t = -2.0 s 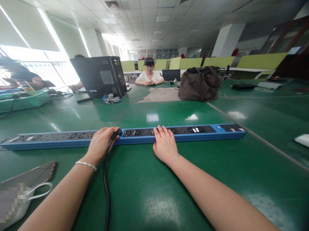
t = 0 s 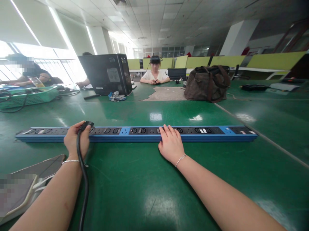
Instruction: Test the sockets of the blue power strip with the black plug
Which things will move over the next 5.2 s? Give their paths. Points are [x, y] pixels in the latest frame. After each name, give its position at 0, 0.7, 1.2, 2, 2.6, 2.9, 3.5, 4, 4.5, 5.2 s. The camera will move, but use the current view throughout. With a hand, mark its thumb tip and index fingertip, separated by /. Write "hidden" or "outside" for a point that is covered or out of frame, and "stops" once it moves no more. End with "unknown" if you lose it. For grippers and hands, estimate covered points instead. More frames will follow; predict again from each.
black plug with cord: [88, 124] [93, 127] [96, 129] [95, 130] [96, 130] [96, 130] [97, 130] [97, 130] [116, 130] [153, 132]
left hand: [91, 126]/[84, 122] [94, 130]/[92, 124] [96, 131]/[95, 125] [97, 132]/[93, 127] stops

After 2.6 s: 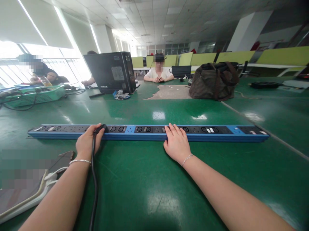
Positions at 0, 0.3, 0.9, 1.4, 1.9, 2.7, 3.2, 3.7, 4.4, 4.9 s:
black plug with cord: [102, 128] [102, 127] [103, 127] [103, 127] [122, 128] [159, 131] [180, 115] [207, 120] [238, 127] [237, 129]

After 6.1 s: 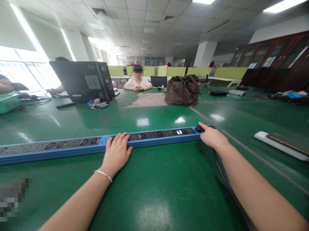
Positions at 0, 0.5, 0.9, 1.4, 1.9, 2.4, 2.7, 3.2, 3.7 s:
black plug with cord: [199, 129] [200, 129] [199, 128] [199, 129] [201, 129] [205, 124] [204, 123] [194, 127] [193, 129]
right hand: [204, 135]/[200, 123] [202, 133]/[200, 123] [201, 130]/[202, 125] [204, 130]/[202, 126] [201, 130]/[204, 127] [207, 125]/[206, 131] [206, 124]/[205, 130] [196, 127]/[198, 133] [193, 129]/[197, 134]

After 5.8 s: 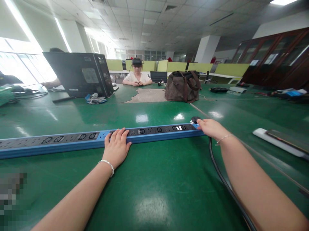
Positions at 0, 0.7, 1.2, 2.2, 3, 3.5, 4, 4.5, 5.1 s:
black plug with cord: [195, 120] [171, 127] [168, 127] [168, 128] [168, 127] [167, 127] [160, 124] [163, 123] [134, 130]
right hand: [197, 120]/[198, 128] [173, 126]/[175, 134] [168, 128]/[172, 133] [168, 129]/[171, 132] [169, 129]/[170, 127] [170, 129]/[169, 128] [162, 124]/[162, 120] [166, 122]/[166, 119] [135, 127]/[135, 124]

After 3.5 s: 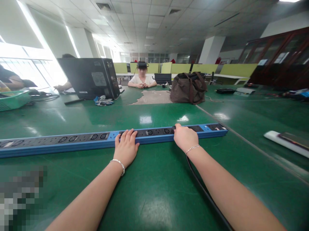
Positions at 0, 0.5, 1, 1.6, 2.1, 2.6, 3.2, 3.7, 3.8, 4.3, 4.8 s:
black plug with cord: [175, 129] [168, 125] [171, 124] [142, 131] [138, 132] [143, 132] [138, 133] [139, 132] [139, 132] [142, 134] [141, 134]
left hand: [137, 143]/[137, 132] [137, 143]/[137, 132] [138, 142]/[137, 132] [138, 141]/[136, 131] [138, 141]/[135, 130] [139, 141]/[136, 130] [138, 140]/[135, 130] [138, 140]/[136, 129] [138, 140]/[137, 128] [141, 140]/[142, 128] [141, 134]/[143, 129]
right hand: [177, 130]/[177, 129] [170, 125]/[170, 122] [174, 124]/[173, 121] [144, 128]/[143, 126] [141, 128]/[142, 126] [143, 128]/[143, 128] [137, 129]/[139, 128] [140, 130]/[140, 130] [139, 130]/[139, 130] [159, 134]/[156, 130] [158, 134]/[155, 130]

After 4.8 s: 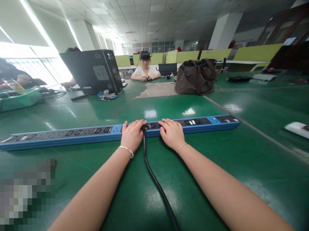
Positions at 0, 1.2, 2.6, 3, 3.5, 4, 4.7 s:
black plug with cord: [144, 127] [131, 119] [114, 125] [115, 128] [115, 127] [115, 128] [85, 124]
left hand: [144, 128]/[146, 123] [132, 122]/[129, 115] [113, 127]/[113, 122] [115, 130]/[116, 125] [117, 129]/[116, 126] [117, 131]/[117, 126] [87, 125]/[83, 121]

